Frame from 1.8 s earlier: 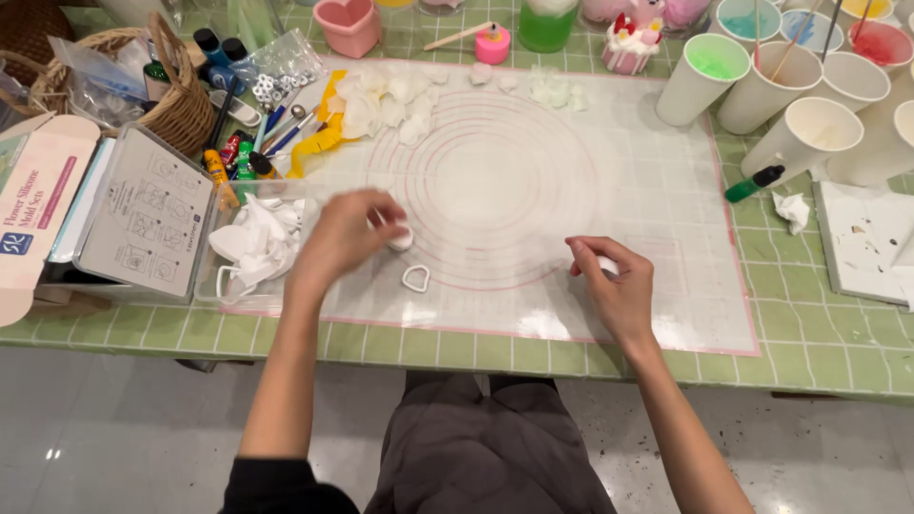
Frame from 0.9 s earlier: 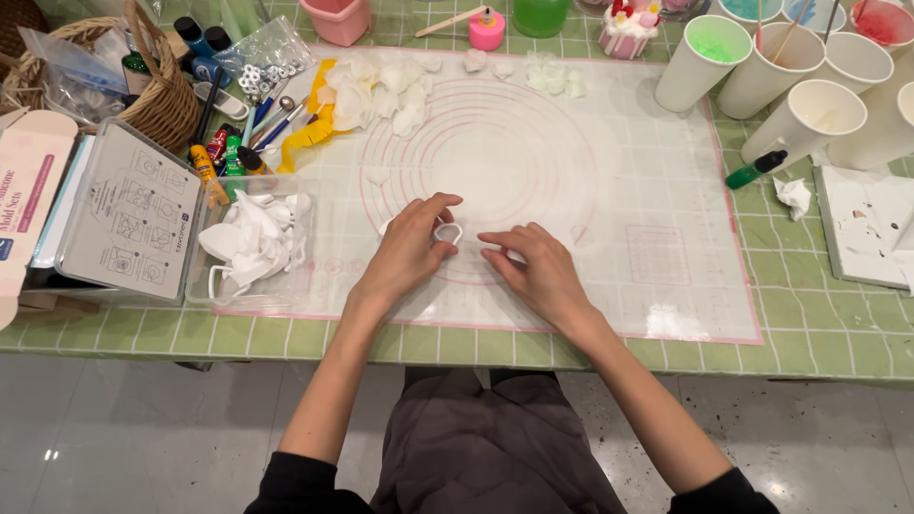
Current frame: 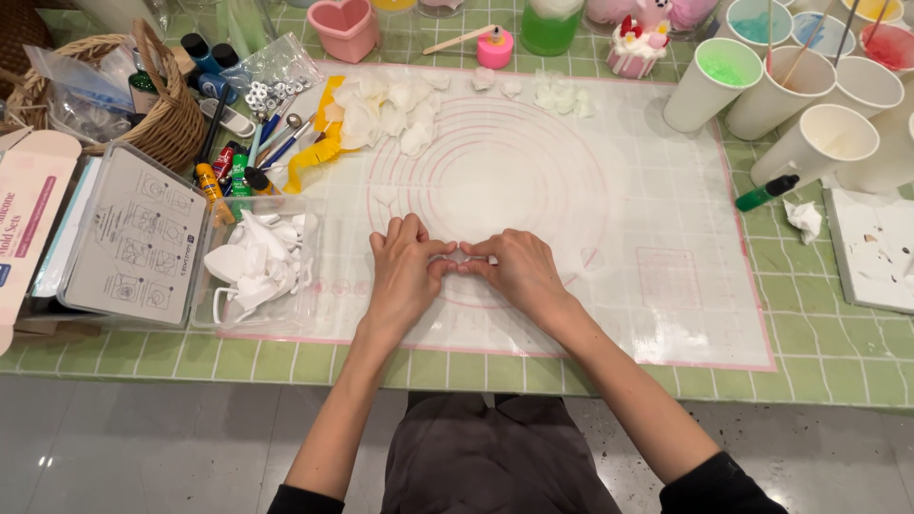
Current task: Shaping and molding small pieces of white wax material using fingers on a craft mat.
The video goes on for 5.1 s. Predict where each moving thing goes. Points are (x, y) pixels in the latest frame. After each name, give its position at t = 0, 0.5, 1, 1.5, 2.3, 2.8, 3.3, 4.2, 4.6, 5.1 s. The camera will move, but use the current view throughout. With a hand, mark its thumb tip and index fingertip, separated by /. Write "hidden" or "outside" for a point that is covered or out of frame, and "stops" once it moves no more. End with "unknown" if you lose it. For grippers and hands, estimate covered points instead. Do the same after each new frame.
white petal-shaped cutter: (457, 257) (459, 258) (458, 257) (464, 260) (449, 253) (471, 277) (419, 310) (416, 319) stops
white silicone mold bottom half: hidden hidden hidden hidden hidden (529, 275) (529, 295) (516, 300) (519, 297) (505, 278)
thin white wax petal: hidden hidden hidden hidden (450, 245) (479, 271) (483, 279) (512, 293) (515, 294) (504, 275)
left hand: (451, 269)/(454, 250) (454, 270)/(456, 252) (454, 274)/(454, 250) (457, 272)/(457, 251) (453, 268)/(447, 234) (472, 290)/(470, 248) (427, 318)/(423, 280) (510, 298)/(503, 291) (516, 295)/(505, 268) (499, 276)/(492, 263)
right hand: (460, 269)/(467, 252) (462, 272)/(470, 261) (471, 291)/(478, 245) (473, 299)/(481, 252) (475, 295)/(483, 248) (496, 270)/(482, 273) (499, 280)/(488, 289) (549, 242)/(482, 260) (555, 241)/(485, 251) (507, 289)/(495, 252)

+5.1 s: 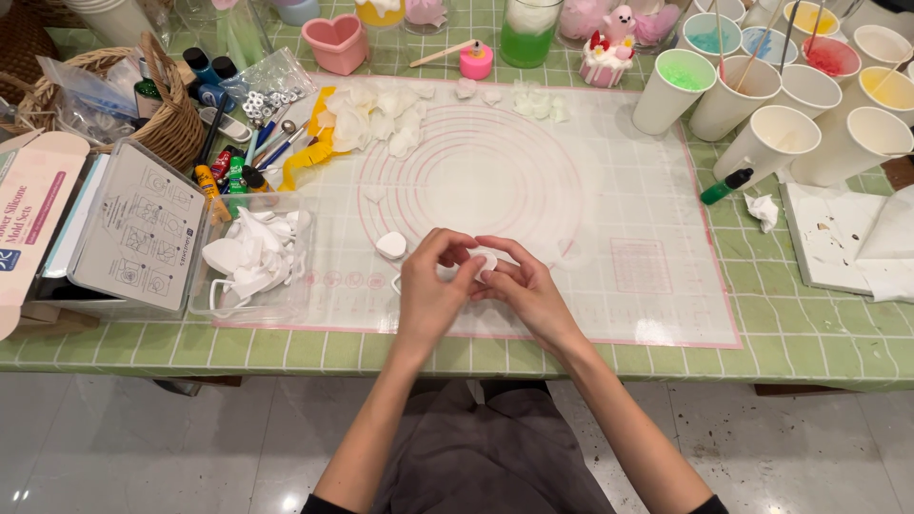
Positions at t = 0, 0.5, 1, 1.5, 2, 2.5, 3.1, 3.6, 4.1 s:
white silicone mold top half: (391, 246) (393, 244) (482, 256) (493, 253) (500, 255) (497, 267) (502, 243) (515, 259) (499, 260)
white silicone mold bottom half: (486, 264) (487, 267) (494, 253) (500, 261) (502, 268) (499, 278) (505, 254) (517, 272) (501, 270)
left hand: (479, 259)/(472, 248) (399, 265)/(398, 229) (496, 272)/(475, 243) (509, 267)/(485, 244) (501, 284)/(489, 243) (491, 278)/(489, 260) (502, 258)/(493, 240) (522, 282)/(510, 259) (508, 277)/(499, 266)
right hand: (487, 273)/(476, 241) (491, 266)/(477, 252) (509, 252)/(490, 234) (526, 245)/(492, 236) (504, 279)/(500, 247) (499, 284)/(503, 259) (509, 261)/(507, 236) (543, 292)/(513, 227) (516, 268)/(492, 246)

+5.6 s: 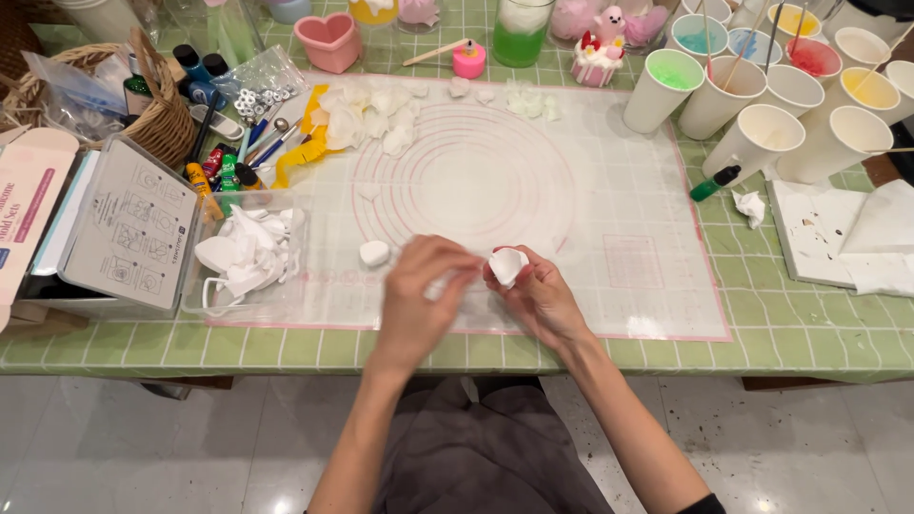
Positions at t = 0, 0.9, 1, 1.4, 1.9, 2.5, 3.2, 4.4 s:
white silicone mold bottom half: (507, 266) (506, 275) (505, 274) (511, 270) (531, 275) hidden hidden (547, 286)
thin white wax petal: (506, 263) (501, 273) (501, 272) (472, 239) (488, 254) (485, 256) (486, 251) hidden
left hand: (473, 276)/(475, 263) (500, 289)/(503, 261) (500, 287)/(499, 264) (474, 250)/(473, 227) (484, 252)/(484, 248) (479, 246)/(480, 242) (466, 238)/(474, 228) (353, 222)/(347, 213)
right hand: (529, 267)/(496, 255) (520, 271)/(494, 266) (521, 270)/(495, 263) (525, 262)/(498, 255) (496, 266)/(484, 266) (490, 269)/(497, 258) (496, 267)/(501, 259) (516, 274)/(514, 264)

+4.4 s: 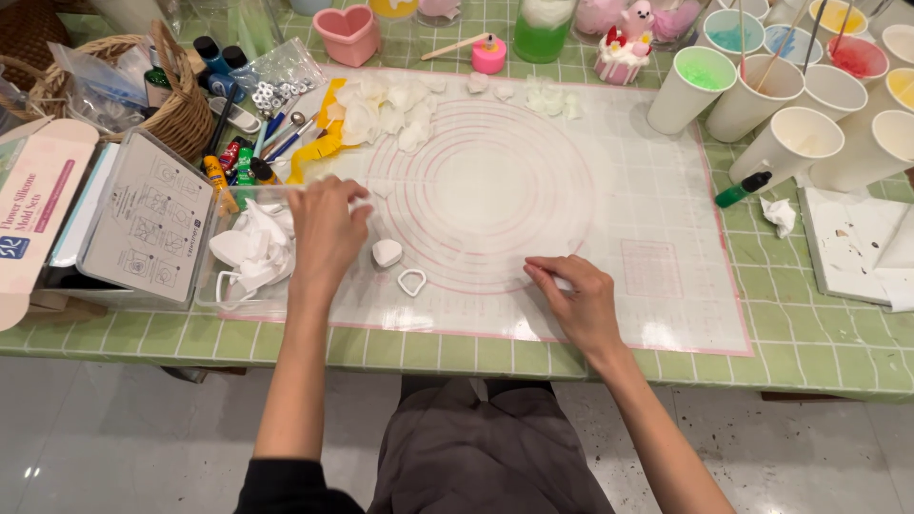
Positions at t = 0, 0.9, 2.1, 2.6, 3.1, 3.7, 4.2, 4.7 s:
white petal-shaped cutter: (411, 281) (421, 225) (445, 211) (444, 207) (444, 211) (460, 218) (446, 207) hidden
white silicone mold bottom half: (563, 284) (548, 269) hidden hidden (491, 227) hidden hidden hidden
left hand: (368, 210)/(363, 200) (425, 239)/(423, 219) (443, 232)/(442, 210) (441, 231)/(439, 214) (439, 229)/(444, 206) (452, 232)/(448, 213) (452, 223)/(443, 202) (409, 221)/(422, 203)
right hand: (531, 271)/(529, 260) (520, 260)/(517, 248) (458, 225)/(459, 218) (451, 225)/(460, 221) (463, 240)/(465, 206) (463, 251)/(468, 222) (465, 253)/(470, 220) (461, 246)/(463, 219)

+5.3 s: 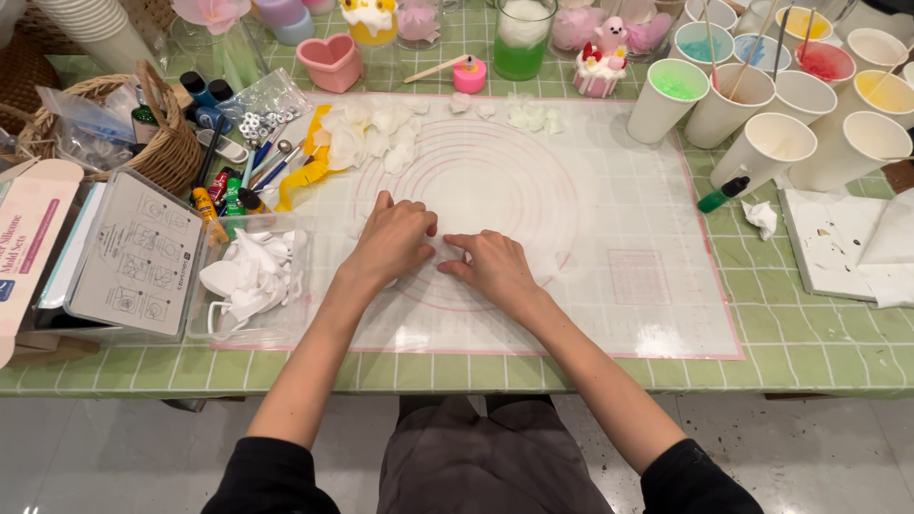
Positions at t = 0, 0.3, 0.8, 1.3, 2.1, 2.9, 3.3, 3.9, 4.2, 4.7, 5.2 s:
white silicone mold top half: (385, 278) (385, 278) (385, 278) (385, 278) (385, 278) (455, 253) (498, 253) (507, 256) (504, 248) (509, 248) (517, 252)
white silicone mold bottom half: hidden hidden (489, 244) (496, 252) (496, 255) (498, 256) (503, 261) (508, 267) (504, 257) (509, 258) (515, 260)
thin white wax petal: (433, 241) (437, 244) (432, 239) (486, 239) (495, 253) (498, 253) hidden hidden hidden hidden hidden
left hand: (426, 253)/(427, 238) (428, 252)/(425, 242) (424, 242)/(423, 240) (480, 249)/(478, 245) (494, 286)/(496, 261) (468, 268)/(454, 233) (506, 265)/(501, 222) (495, 255)/(486, 223) (512, 268)/(506, 240) (515, 274)/(508, 228) (520, 266)/(512, 250)
right hand: (441, 269)/(447, 241) (441, 270)/(447, 239) (490, 249)/(474, 220) (519, 233)/(486, 228) (506, 255)/(483, 237) (520, 242)/(483, 230) (528, 239)/(493, 235) (521, 247)/(508, 214) (519, 264)/(513, 219) (517, 269)/(512, 239) (520, 260)/(520, 247)

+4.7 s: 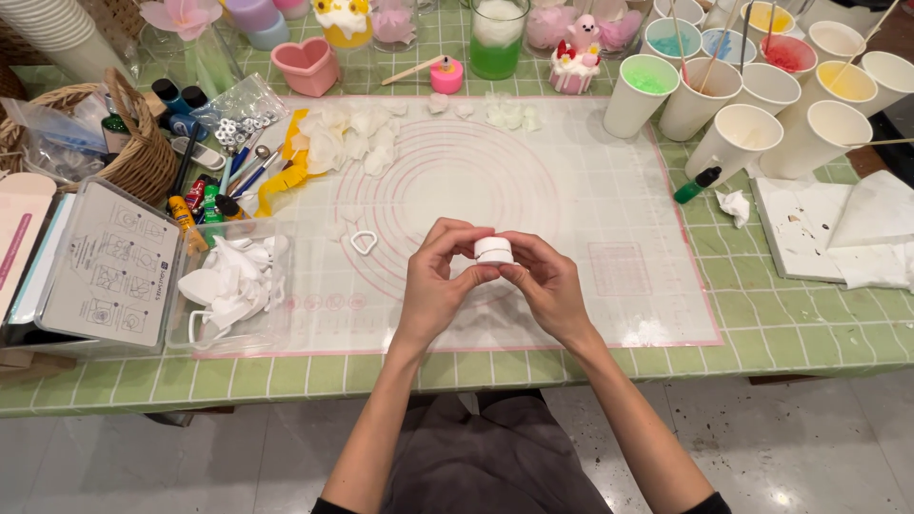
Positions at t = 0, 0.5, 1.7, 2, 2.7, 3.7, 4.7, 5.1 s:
white silicone mold top half: (493, 246) (501, 250) (517, 231) (516, 232) (499, 235) (487, 243) (466, 254) (463, 252)
white silicone mold bottom half: (494, 257) (500, 259) (512, 240) (512, 241) (507, 238) (503, 244) (505, 254) (502, 252)
left hand: (500, 272)/(492, 227) (505, 264)/(497, 249) (515, 239)/(517, 229) (511, 237)/(517, 231) (496, 228)/(494, 224) (496, 251)/(492, 223) (497, 253)/(498, 241) (500, 259)/(492, 239)
right hand: (502, 267)/(496, 239) (505, 258)/(505, 246) (513, 257)/(513, 242) (514, 256)/(512, 243) (512, 238)/(500, 214) (511, 247)/(499, 227) (513, 252)/(493, 236) (514, 251)/(493, 233)

